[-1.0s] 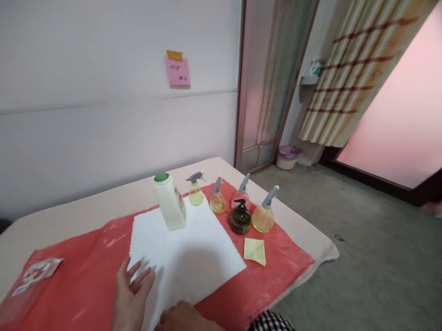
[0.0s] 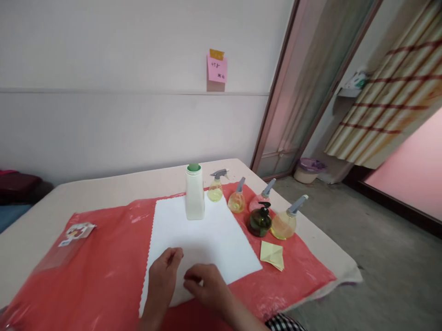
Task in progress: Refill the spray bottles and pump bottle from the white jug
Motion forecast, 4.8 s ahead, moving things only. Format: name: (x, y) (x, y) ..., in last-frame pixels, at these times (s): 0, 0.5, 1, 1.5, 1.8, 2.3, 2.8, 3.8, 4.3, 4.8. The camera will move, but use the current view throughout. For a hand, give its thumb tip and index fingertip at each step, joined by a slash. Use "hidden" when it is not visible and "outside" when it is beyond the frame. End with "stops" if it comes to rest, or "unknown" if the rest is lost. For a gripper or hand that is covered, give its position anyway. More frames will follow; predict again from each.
dark green pump bottle: (259, 222) (259, 222) (259, 222) (259, 222) (259, 222) (259, 222) (252, 220) (205, 249) (200, 253) (204, 255)
black pump head with tube: (264, 206) (264, 206) (264, 206) (264, 206) (264, 206) (264, 206) (259, 206) (224, 217) (221, 222) (219, 223)
left hand: (182, 248)/(181, 259) (188, 253)/(165, 234) (188, 253)/(166, 234) (190, 253)/(168, 235) (190, 255)/(186, 249) (189, 254)/(189, 259) (186, 253)/(187, 256) (204, 260)/(190, 242) (188, 249)/(191, 244) (180, 245)/(198, 250)
right hand: (187, 284)/(183, 283) (215, 250)/(223, 221) (214, 254)/(219, 223) (213, 255)/(217, 223) (217, 243)/(219, 227) (258, 227)/(267, 223) (252, 207)/(256, 210) (217, 221)/(212, 222) (210, 229)/(208, 224) (208, 230)/(208, 226)

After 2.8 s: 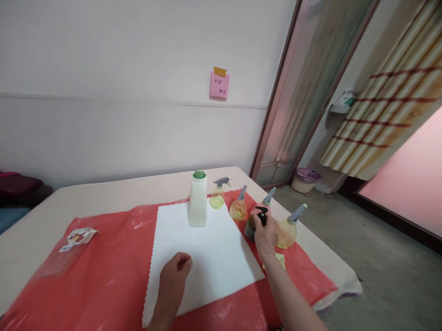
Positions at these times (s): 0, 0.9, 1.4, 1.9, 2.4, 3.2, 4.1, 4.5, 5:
dark green pump bottle: (254, 227) (209, 255) (204, 259) (208, 261) (205, 255) (200, 261) (212, 289) (209, 280) (213, 268)
black pump head with tube: (262, 213) (229, 222) (226, 227) (224, 228) (215, 233) (210, 244) (220, 246) (218, 234) (221, 238)
left hand: (191, 258)/(192, 262) (210, 265)/(195, 247) (194, 254)/(195, 250) (186, 250)/(202, 256) (205, 263)/(189, 248) (208, 271)/(190, 249) (213, 316)/(216, 249) (208, 289)/(202, 249) (222, 290)/(206, 246)
right hand: (256, 214)/(259, 217) (224, 226)/(217, 228) (217, 234)/(214, 230) (215, 235)/(213, 231) (206, 240)/(207, 233) (199, 253)/(198, 240) (224, 267)/(210, 257) (213, 245)/(207, 244) (214, 251)/(208, 243)

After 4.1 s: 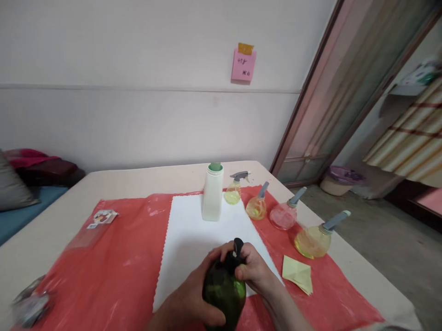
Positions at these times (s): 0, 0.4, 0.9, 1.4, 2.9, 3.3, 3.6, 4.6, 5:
white jug with green spout: (213, 193) (213, 193) (213, 193) (213, 193) (213, 193) (213, 193) (213, 193) (219, 251) (210, 247)
dark green pump bottle: (224, 292) (219, 282) (225, 268) (228, 304) (214, 276) (184, 250) (180, 247) (164, 236) (171, 243)
black pump head with tube: (235, 251) (235, 236) (238, 242) (248, 265) (268, 223) (235, 230) (235, 234) stops
left hand: (225, 329)/(230, 251) (220, 295)/(215, 248) (235, 296)/(219, 244) outside/(238, 275) (219, 312)/(214, 251) (192, 260)/(180, 226) unknown
right hand: (240, 277)/(223, 261) (228, 249)/(220, 244) (229, 255)/(222, 243) (252, 293)/(228, 276) (269, 212)/(261, 217) (242, 223)/(244, 220) (233, 182)/(233, 175) (215, 250)/(223, 213) (206, 261)/(217, 225)

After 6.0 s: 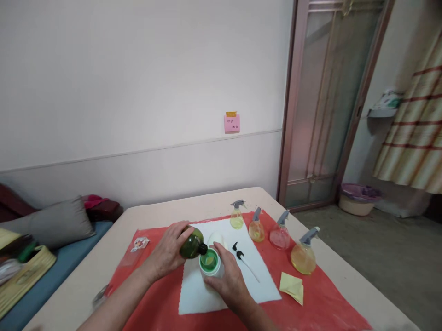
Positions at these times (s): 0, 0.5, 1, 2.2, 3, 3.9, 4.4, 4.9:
dark green pump bottle: (191, 244) (192, 238) (194, 233) (196, 229) (202, 229) (176, 246) (170, 255) (163, 251)
left hand: (181, 249)/(193, 231) (185, 242)/(198, 230) (182, 233)/(202, 233) (190, 233)/(204, 240) (197, 237)/(211, 253) (187, 248)/(169, 239) (180, 253)/(162, 250) (173, 248)/(155, 250)
right hand: (211, 278)/(212, 244) (209, 280)/(211, 244) (210, 278)/(212, 242) (208, 274)/(212, 240) (208, 270)/(212, 238) (212, 260)/(215, 232) (221, 236)/(211, 225) (220, 242)/(217, 237)

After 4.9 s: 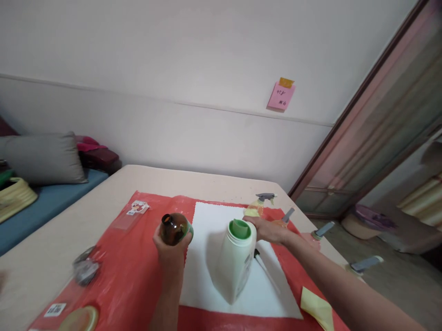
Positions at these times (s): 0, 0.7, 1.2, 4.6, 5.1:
white jug with green spout: (235, 260) (231, 208) stops
dark green pump bottle: (175, 230) (188, 235) (219, 250) (194, 214) (194, 214)
black pump head with tube: (258, 255) (258, 255) (254, 248) (194, 199) (194, 199)
large yellow spray bottle: (345, 276) (345, 276) (345, 276) (341, 277) (283, 254)
left hand: (189, 230)/(163, 225) (203, 236)/(182, 224) (227, 264)/(209, 237) (232, 256)/(207, 233) (251, 286)/(234, 254)
right hand: (251, 240)/(247, 231) (244, 221)/(245, 214) (254, 252)/(253, 249) (354, 266)/(373, 274) (300, 239)/(298, 234)

